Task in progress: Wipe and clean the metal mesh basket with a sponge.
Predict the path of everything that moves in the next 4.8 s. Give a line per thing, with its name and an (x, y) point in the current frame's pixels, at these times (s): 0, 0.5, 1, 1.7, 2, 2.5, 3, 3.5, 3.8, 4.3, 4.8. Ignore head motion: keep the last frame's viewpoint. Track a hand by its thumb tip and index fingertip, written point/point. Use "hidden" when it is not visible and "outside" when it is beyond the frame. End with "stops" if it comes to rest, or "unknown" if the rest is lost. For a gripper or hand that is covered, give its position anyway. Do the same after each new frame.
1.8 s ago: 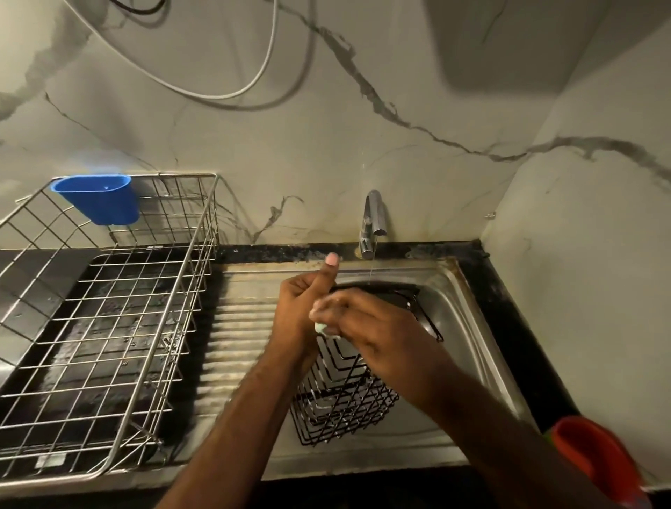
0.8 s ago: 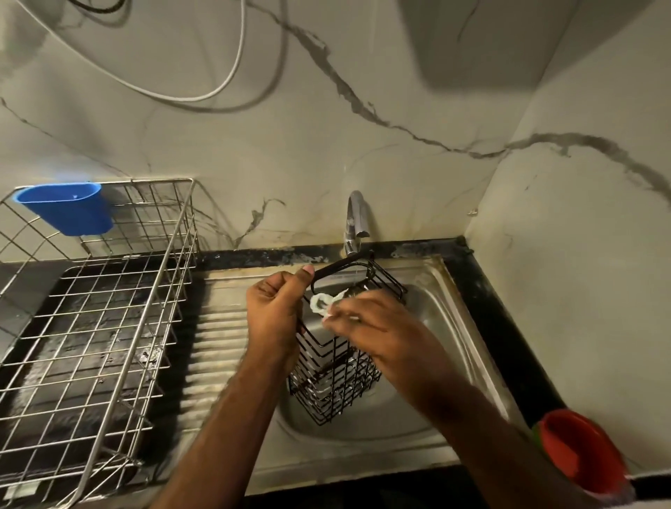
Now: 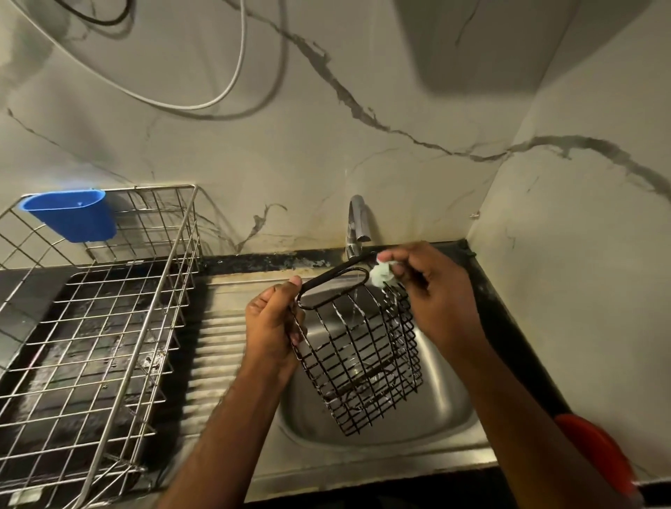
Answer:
black wire mesh basket: (356, 344) (359, 335) (359, 349) (355, 344) (359, 336) (355, 318) (362, 334) (363, 339) (373, 351) (414, 348) (430, 370)
small pale green sponge: (382, 275) (391, 284) (351, 322) (320, 323) (401, 284) (389, 284) (384, 284) (380, 284) (409, 290) (452, 331) (448, 327)
left hand: (302, 279)/(287, 305) (283, 284)/(279, 305) (326, 279)/(317, 324) (308, 269)/(320, 305) (325, 290)/(329, 305) (307, 287)/(315, 301) (318, 290)/(323, 309) (325, 291)/(331, 311) (333, 307)/(339, 318) (369, 309)/(381, 321) (440, 332)/(426, 344)
right hand: (398, 266)/(384, 252) (400, 297)/(382, 278) (365, 319)/(345, 310) (346, 335)/(322, 325) (427, 291)/(402, 283) (414, 289)/(388, 275) (390, 292)/(358, 285) (384, 277)/(364, 277) (418, 282)/(408, 270) (467, 343)/(447, 327) (465, 325)/(449, 313)

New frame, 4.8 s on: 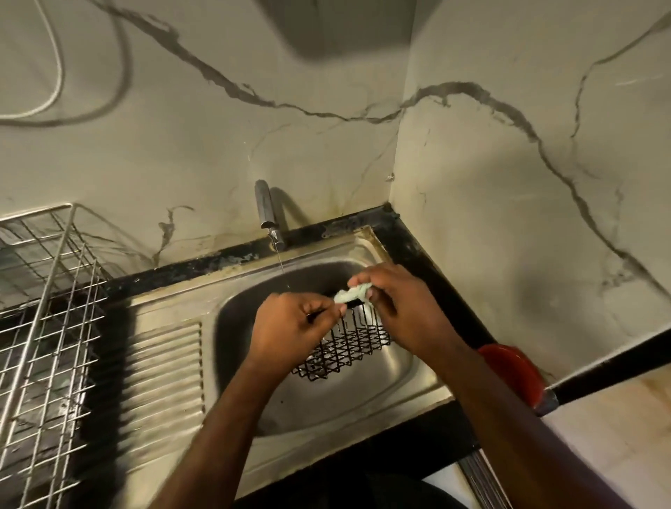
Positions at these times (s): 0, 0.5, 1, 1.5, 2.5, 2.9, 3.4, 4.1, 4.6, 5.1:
black wire mesh basket: (341, 341) (320, 339) (280, 354) (279, 351) (266, 344) (265, 353) (276, 343) (285, 353) (291, 353) (292, 350)
small pale green sponge: (353, 295) (340, 313) (333, 331) (331, 320) (325, 292) (281, 282) (296, 291) (293, 315) (268, 310) (301, 294)
left hand: (342, 303)/(335, 317) (311, 300)/(306, 312) (256, 308)/(250, 319) (286, 336)/(276, 313) (208, 291)/(221, 331) (247, 284)/(250, 320) (218, 267)/(208, 329) (274, 318)/(249, 345) (270, 315)/(249, 347) (275, 312)/(253, 341)
right hand: (369, 289)/(352, 281) (345, 309)/(329, 300) (331, 327)/(321, 324) (298, 321)/(276, 310) (331, 274)/(315, 281) (283, 279)/(271, 283) (306, 279)/(289, 281) (294, 313)/(286, 312) (285, 317)/(259, 291) (322, 299)/(297, 280)

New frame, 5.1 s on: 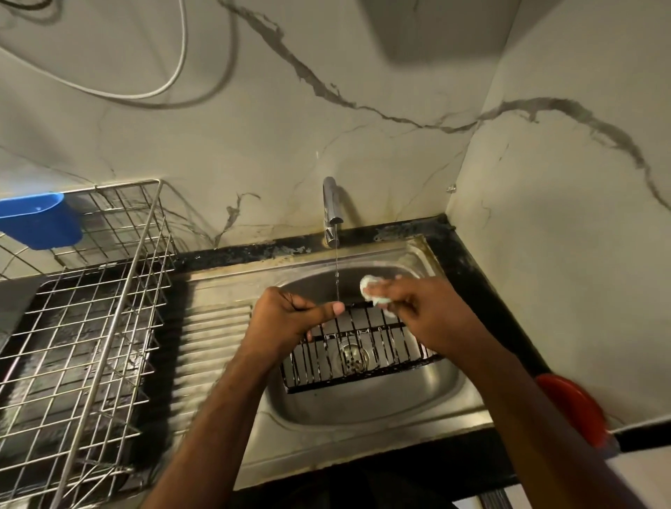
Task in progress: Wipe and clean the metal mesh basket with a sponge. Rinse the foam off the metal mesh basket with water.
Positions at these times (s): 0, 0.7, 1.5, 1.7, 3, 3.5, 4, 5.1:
black wire mesh basket: (359, 344) (418, 349) (503, 355) (493, 355) (314, 334) (314, 314) (323, 313) (319, 316)
small pale green sponge: (375, 292) (495, 299) (582, 407) (572, 405) (536, 387) hidden hidden hidden
left hand: (345, 305)/(322, 330) (397, 309)/(374, 327) (510, 314)/(487, 324) (499, 315)/(474, 325) (300, 297)/(296, 321) (283, 294)/(295, 311) (287, 296)/(299, 311) (287, 303)/(299, 319)
right hand: (389, 299)/(367, 277) (495, 301)/(483, 284) (592, 424)/(584, 389) (579, 399)/(573, 374) (355, 302)/(357, 277) (334, 236)/(325, 236) (332, 237)/(322, 242) (329, 238)/(331, 235)

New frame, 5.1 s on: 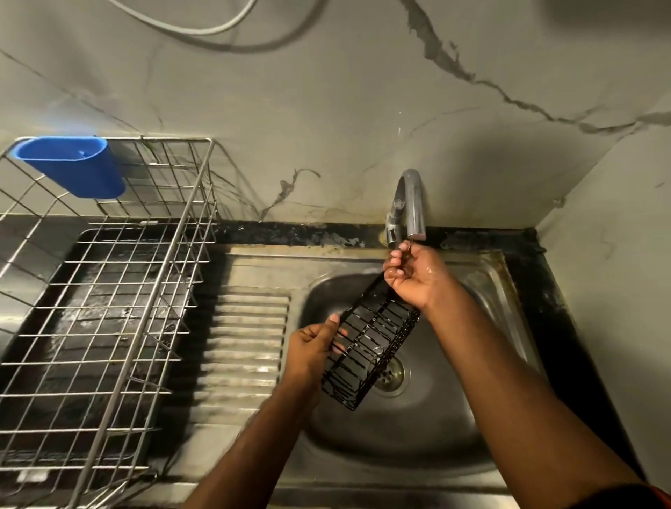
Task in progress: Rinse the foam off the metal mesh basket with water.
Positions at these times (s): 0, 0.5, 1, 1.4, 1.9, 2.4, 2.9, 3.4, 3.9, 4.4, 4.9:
black wire mesh basket: (369, 341) (380, 340) (377, 345) (385, 340) (385, 338) (388, 331) (367, 330) (359, 332) (366, 329) (375, 314) (350, 326)
left hand: (334, 317)/(345, 337) (350, 308)/(361, 327) (352, 307)/(365, 326) (366, 291)/(375, 309) (371, 285)/(374, 292) (366, 281)/(371, 300) (346, 288)/(352, 305) (339, 294)/(348, 311) (348, 290)/(354, 311) (335, 283)/(351, 290) (322, 288)/(334, 307)
right hand: (398, 247)/(402, 247) (412, 267)/(398, 272) (401, 247)/(398, 248) (412, 244)/(402, 242) (395, 263)/(382, 273) (369, 300)/(368, 268) (353, 295)/(351, 261) (409, 245)/(409, 245) (397, 246)/(395, 248) (350, 322)/(342, 286) (394, 256)/(386, 250)

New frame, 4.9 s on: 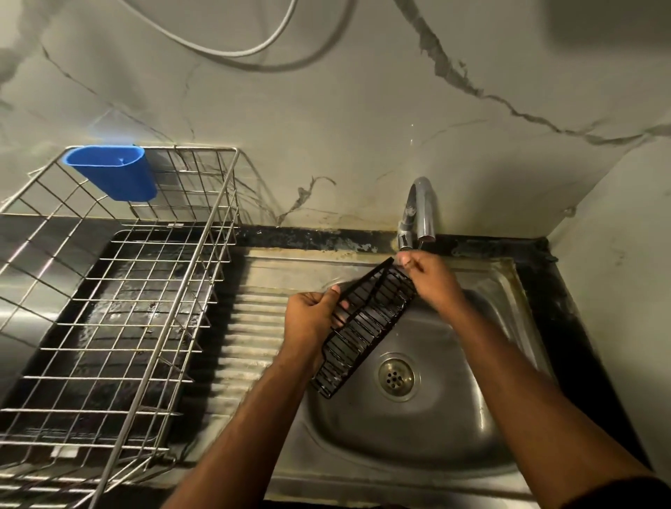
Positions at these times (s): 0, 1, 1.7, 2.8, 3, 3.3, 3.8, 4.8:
black wire mesh basket: (362, 325) (409, 313) (437, 316) (428, 314) (416, 310) (405, 312) (406, 316) (391, 292)
left hand: (335, 287)/(346, 305) (385, 287)/(386, 303) (421, 262)/(403, 233) (422, 314)/(424, 298) (412, 313)/(419, 296) (403, 316)/(410, 291) (403, 304)/(392, 264) (401, 326)/(365, 261)
right hand: (404, 260)/(397, 255) (460, 265)/(463, 261) (454, 284)/(451, 295) (470, 294)/(441, 320) (497, 266)/(446, 284) (439, 270)/(426, 267) (439, 272)/(431, 263) (425, 264)/(418, 255)

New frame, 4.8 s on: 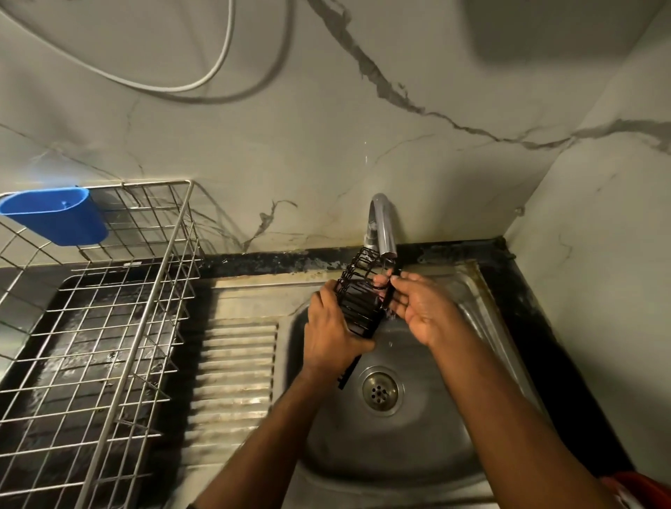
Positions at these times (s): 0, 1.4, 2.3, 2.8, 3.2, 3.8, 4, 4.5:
black wire mesh basket: (362, 310) (368, 322) (368, 326) (364, 338) (361, 339) (361, 335) (366, 331) (373, 340)
left hand: (375, 342)/(333, 282) (403, 316)/(338, 283) (399, 326)/(347, 297) (401, 336)/(348, 302) (396, 351)/(331, 305) (398, 364)/(345, 320) (407, 370)/(348, 321) (384, 371)/(355, 348)
right hand: (391, 278)/(384, 270) (404, 272)/(394, 260) (401, 271)/(386, 272) (396, 280)/(384, 280) (398, 279)/(384, 282) (395, 285)/(385, 278) (395, 292)/(386, 284) (389, 301)/(379, 291)

